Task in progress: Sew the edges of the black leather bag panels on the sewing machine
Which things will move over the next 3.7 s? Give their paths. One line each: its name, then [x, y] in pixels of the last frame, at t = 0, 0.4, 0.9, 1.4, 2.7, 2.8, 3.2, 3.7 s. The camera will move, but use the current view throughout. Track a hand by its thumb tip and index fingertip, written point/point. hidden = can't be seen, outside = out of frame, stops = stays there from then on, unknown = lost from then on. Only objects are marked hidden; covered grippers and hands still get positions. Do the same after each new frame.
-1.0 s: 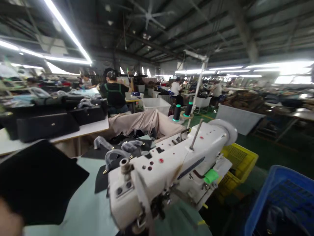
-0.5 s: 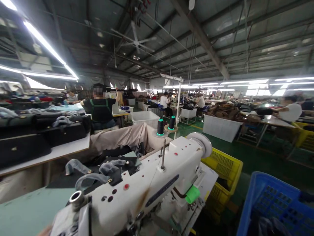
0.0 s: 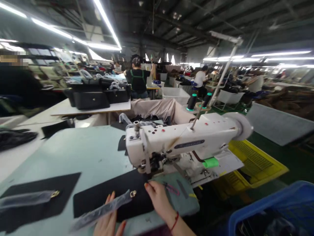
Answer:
black leather bag panel with plastic-wrapped handle: [114, 199] [114, 202] [116, 199] [113, 191] [109, 197] [109, 196] [104, 195] [110, 187]
left hand: [124, 211]/[121, 194] [129, 198]/[132, 191] [130, 196]/[131, 190] [128, 187]/[130, 181] [128, 186]/[130, 182] [128, 186]/[130, 182] [127, 183]/[130, 181] [129, 172]/[127, 173]
right hand: [146, 183]/[147, 195] [146, 183]/[148, 195] [145, 180]/[150, 192] [144, 183]/[146, 194] [144, 193]/[144, 206] [144, 193]/[144, 206] [145, 188]/[145, 201] [143, 176]/[143, 190]

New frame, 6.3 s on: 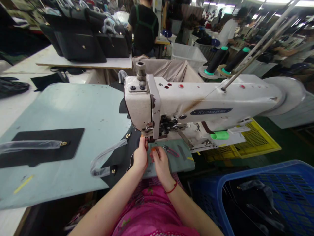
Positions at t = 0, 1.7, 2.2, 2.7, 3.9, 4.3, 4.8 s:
black leather bag panel with plastic-wrapped handle: [123, 159] [149, 168] [145, 177] [145, 180] [143, 154] [140, 147] [139, 147]
left hand: [144, 136]/[147, 144] [143, 136]/[144, 133] [141, 158]/[145, 152] [141, 167]/[143, 153] [143, 140]/[146, 133] [140, 133]/[142, 125] [142, 134]/[143, 128]
right hand: [153, 149]/[151, 152] [147, 147]/[150, 154] [147, 166]/[146, 166] [150, 169]/[149, 174] [147, 146]/[146, 153] [146, 141]/[145, 149] [150, 138]/[149, 145]

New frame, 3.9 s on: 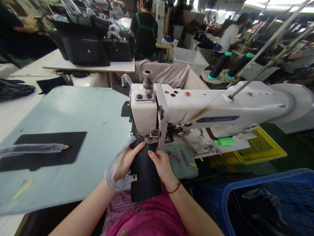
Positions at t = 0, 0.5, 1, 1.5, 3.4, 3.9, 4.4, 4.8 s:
black leather bag panel with plastic-wrapped handle: [145, 161] [142, 153] [141, 152] [132, 148] hidden [130, 141] [134, 146] [141, 151]
left hand: [146, 146]/[148, 138] [143, 139]/[144, 130] [145, 140]/[145, 133] [146, 137]/[151, 132] unknown
right hand: [149, 152]/[148, 159] [148, 147]/[147, 155] [153, 144]/[152, 151] [150, 143]/[147, 151] [150, 145]/[144, 153] [151, 150]/[145, 157] [150, 150]/[147, 155] [148, 152]/[149, 159]

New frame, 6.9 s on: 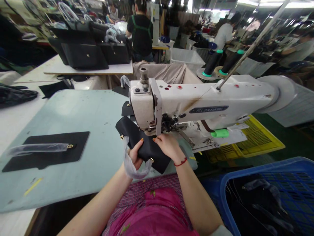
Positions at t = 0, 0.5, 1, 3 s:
black leather bag panel with plastic-wrapped handle: [142, 144] [143, 146] [143, 145] [138, 135]
right hand: [154, 139]/[155, 143] [155, 138]/[156, 142] [155, 137]/[157, 142] [151, 148]/[150, 154]

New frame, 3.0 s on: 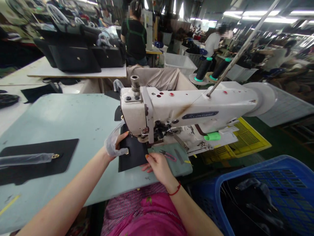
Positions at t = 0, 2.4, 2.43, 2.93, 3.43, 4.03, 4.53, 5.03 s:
black leather bag panel with plastic-wrapped handle: [132, 141] [125, 133] [125, 133] [123, 136] [115, 156] [116, 156] [117, 166] [120, 165]
right hand: [145, 154]/[144, 160] [145, 145]/[143, 151] [145, 145]/[143, 152] [146, 149]/[144, 155] [151, 150]/[149, 154] [139, 147]/[143, 157] [143, 148]/[149, 157] [145, 149]/[150, 158]

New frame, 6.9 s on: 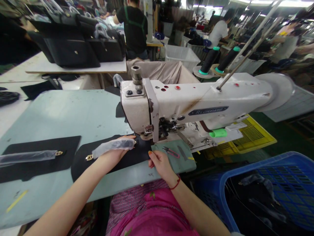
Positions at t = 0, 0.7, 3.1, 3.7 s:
black leather bag panel with plastic-wrapped handle: [113, 156] [116, 149] [120, 173] [115, 175]
left hand: [130, 145]/[133, 138] [132, 137]/[131, 138] [142, 142]/[151, 148] [143, 135]/[146, 131]
right hand: [150, 151]/[150, 162] [146, 140]/[145, 152] [153, 154]/[152, 161] [141, 142]/[140, 152]

